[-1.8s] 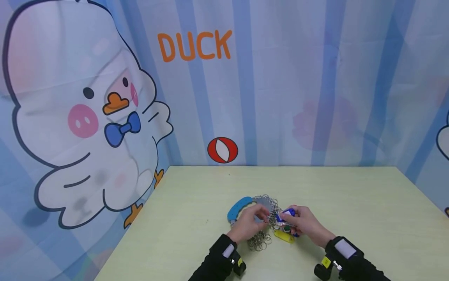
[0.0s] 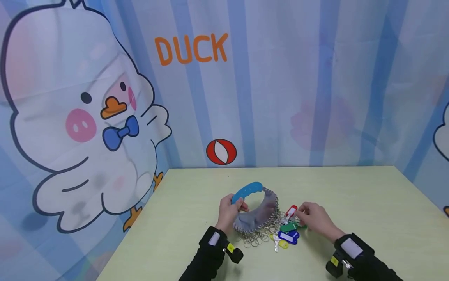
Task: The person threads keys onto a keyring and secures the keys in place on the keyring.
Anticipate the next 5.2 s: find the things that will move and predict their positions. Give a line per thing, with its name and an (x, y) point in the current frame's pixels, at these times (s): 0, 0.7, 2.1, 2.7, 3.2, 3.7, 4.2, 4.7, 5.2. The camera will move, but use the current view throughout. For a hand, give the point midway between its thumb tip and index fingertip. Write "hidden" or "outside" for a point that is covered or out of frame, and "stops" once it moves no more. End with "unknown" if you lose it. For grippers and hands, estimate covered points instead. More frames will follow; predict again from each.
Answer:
metal key ring organizer with blue handle and tagged keys: (262, 215) (261, 209) (254, 188) (255, 188) (255, 187) stops
left hand: (241, 195) (244, 186) (239, 167) (239, 166) (239, 165) stops
right hand: (290, 209) (290, 204) (268, 195) (273, 191) (265, 198) (266, 201) (267, 202) (266, 200) (261, 204)

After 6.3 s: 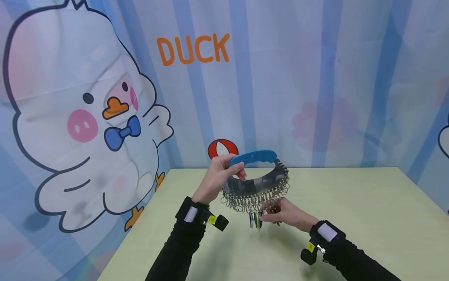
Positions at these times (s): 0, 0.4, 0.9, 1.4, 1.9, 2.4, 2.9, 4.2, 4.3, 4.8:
metal key ring organizer with blue handle and tagged keys: (257, 187) (257, 186) (260, 186) (261, 184) (258, 191) (261, 188) (261, 188) (264, 187) (264, 190) (266, 207)
left hand: (242, 165) (241, 164) (245, 164) (246, 162) (242, 166) (247, 165) (247, 164) (250, 165) (251, 167) (252, 180)
right hand: (258, 208) (262, 207) (258, 206) (262, 206) (259, 211) (254, 211) (257, 210) (263, 201) (265, 203) (271, 204)

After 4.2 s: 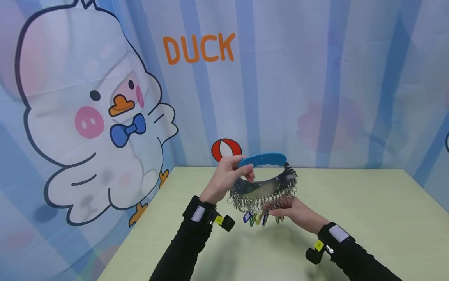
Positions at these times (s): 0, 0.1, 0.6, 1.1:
metal key ring organizer with blue handle and tagged keys: (265, 189) (264, 191) (265, 209) (264, 214)
left hand: (251, 166) (251, 168) (252, 181) (249, 184)
right hand: (264, 203) (266, 205) (272, 206) (279, 209)

